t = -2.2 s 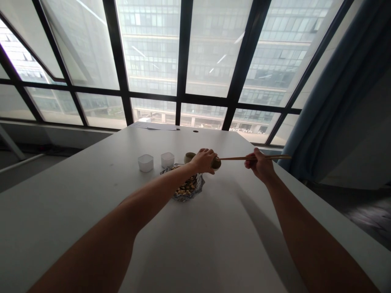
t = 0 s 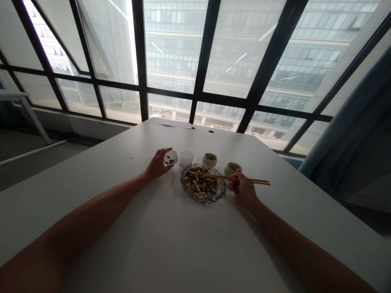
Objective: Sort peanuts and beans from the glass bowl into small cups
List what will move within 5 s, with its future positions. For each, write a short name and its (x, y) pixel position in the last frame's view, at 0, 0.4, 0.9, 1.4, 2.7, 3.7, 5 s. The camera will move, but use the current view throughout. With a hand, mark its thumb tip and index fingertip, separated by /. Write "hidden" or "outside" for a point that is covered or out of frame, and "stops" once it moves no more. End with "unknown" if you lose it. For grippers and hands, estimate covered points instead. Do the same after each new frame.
pair of wooden chopsticks: (235, 178) (236, 180) (234, 180) (232, 183) (258, 174) (244, 175) (230, 165)
left hand: (172, 164)/(172, 149) (173, 163)/(172, 149) (171, 160)/(166, 149) (190, 158)/(186, 146) (211, 166)/(211, 156) (213, 166)/(207, 158) (170, 163)/(162, 150)
right hand: (237, 167)/(233, 177) (238, 167)/(233, 178) (235, 167)/(233, 178) (231, 170)/(232, 182) (265, 162)/(254, 171) (239, 165)/(233, 174) (216, 161)/(220, 171)

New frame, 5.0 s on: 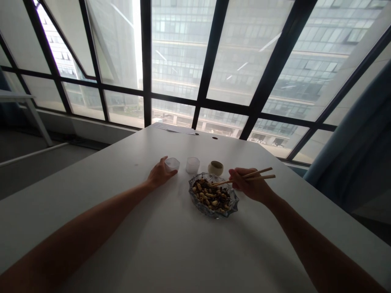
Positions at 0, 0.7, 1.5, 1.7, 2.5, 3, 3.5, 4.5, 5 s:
pair of wooden chopsticks: (243, 177) (252, 173) (258, 169) (260, 170) (247, 173) (245, 176) (245, 175) (267, 166) (275, 167)
translucent plastic cup: (192, 165) (192, 165) (192, 165) (192, 165) (201, 161) (196, 163) stops
left hand: (175, 171)/(168, 156) (173, 172)/(173, 159) (186, 163)/(183, 148) (195, 166)/(192, 152) (198, 168)/(203, 151) (197, 168)/(195, 153) (183, 165)/(179, 152) (191, 160)/(183, 145) (221, 175)/(215, 163)
right hand: (227, 173)/(231, 182) (242, 161)/(240, 173) (248, 157)/(245, 172) (249, 158)/(246, 172) (240, 163)/(233, 170) (239, 164)/(233, 177) (236, 164)/(233, 176) (264, 152)/(257, 165) (269, 155)/(260, 166)

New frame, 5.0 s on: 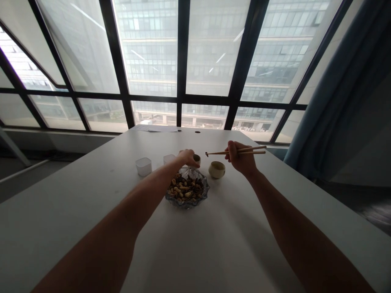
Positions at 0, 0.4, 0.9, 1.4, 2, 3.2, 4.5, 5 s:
pair of wooden chopsticks: (236, 151) (239, 151) (236, 150) (211, 165) (204, 171) (211, 163) (208, 167) (210, 163)
left hand: (199, 167)/(194, 156) (199, 163)/(200, 147) (202, 166)/(195, 156) (192, 157)/(186, 147) (150, 165)/(141, 155) (151, 168)/(142, 158) stops
right hand: (228, 141)/(226, 153) (231, 139)/(227, 151) (226, 138)/(223, 154) (197, 159)/(203, 172) (195, 159)/(201, 174) (199, 156)/(203, 166) (195, 160)/(202, 173) (199, 155)/(205, 166)

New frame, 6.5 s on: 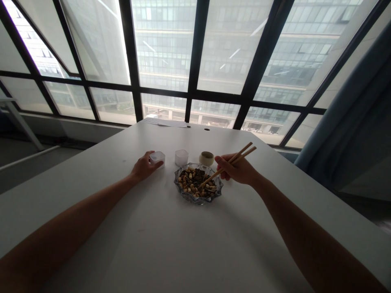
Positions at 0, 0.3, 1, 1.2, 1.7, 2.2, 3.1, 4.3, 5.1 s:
pair of wooden chopsticks: (227, 166) (226, 166) (233, 158) (234, 157) (228, 165) (227, 166) (234, 155) (237, 177) (236, 178)
left hand: (162, 162)/(153, 152) (162, 162)/(153, 152) (162, 164)/(156, 150) (162, 164)/(157, 151) (162, 164)/(157, 151) (162, 164)/(157, 151) (162, 165)/(159, 151) (166, 167)/(162, 153) (166, 167)/(162, 154)
right hand: (214, 159)/(219, 172) (212, 161)/(218, 173) (228, 145)/(228, 159) (228, 145)/(227, 159) (215, 160)/(221, 172) (213, 162)/(219, 173) (228, 143)/(226, 158) (227, 166)/(226, 179) (226, 168)/(225, 180)

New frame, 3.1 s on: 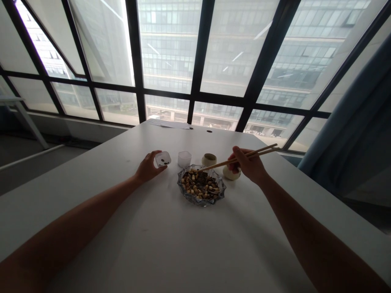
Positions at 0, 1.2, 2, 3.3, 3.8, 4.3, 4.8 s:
pair of wooden chopsticks: (238, 159) (241, 180) (239, 181) (228, 163) (207, 157) (230, 171) (221, 172)
right hand: (232, 147)/(230, 161) (231, 170)/(229, 182) (230, 171)/(228, 182) (229, 152)/(220, 163) (203, 146)/(200, 158) (217, 162)/(219, 175) (210, 168)/(211, 177)

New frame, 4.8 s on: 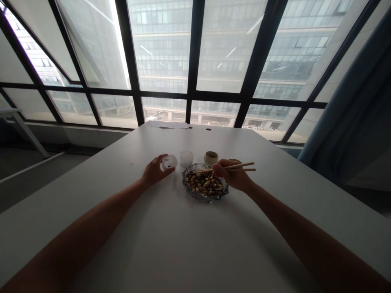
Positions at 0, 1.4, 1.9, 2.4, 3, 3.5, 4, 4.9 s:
pair of wooden chopsticks: (224, 168) (240, 161) (243, 158) (264, 151) (253, 153) (250, 157) (242, 161) (245, 165)
left hand: (173, 168)/(168, 156) (189, 160)/(186, 145) (191, 161)/(187, 145) (215, 165)/(212, 148) (216, 163)/(218, 150) (217, 164)/(211, 156) (197, 157)/(194, 148) (169, 166)/(162, 152)
right hand: (213, 165)/(215, 174) (231, 152)/(229, 164) (237, 146)/(233, 159) (257, 139)/(251, 153) (246, 145)/(243, 154) (239, 147)/(236, 161) (232, 154)/(232, 165) (236, 148)/(236, 167)

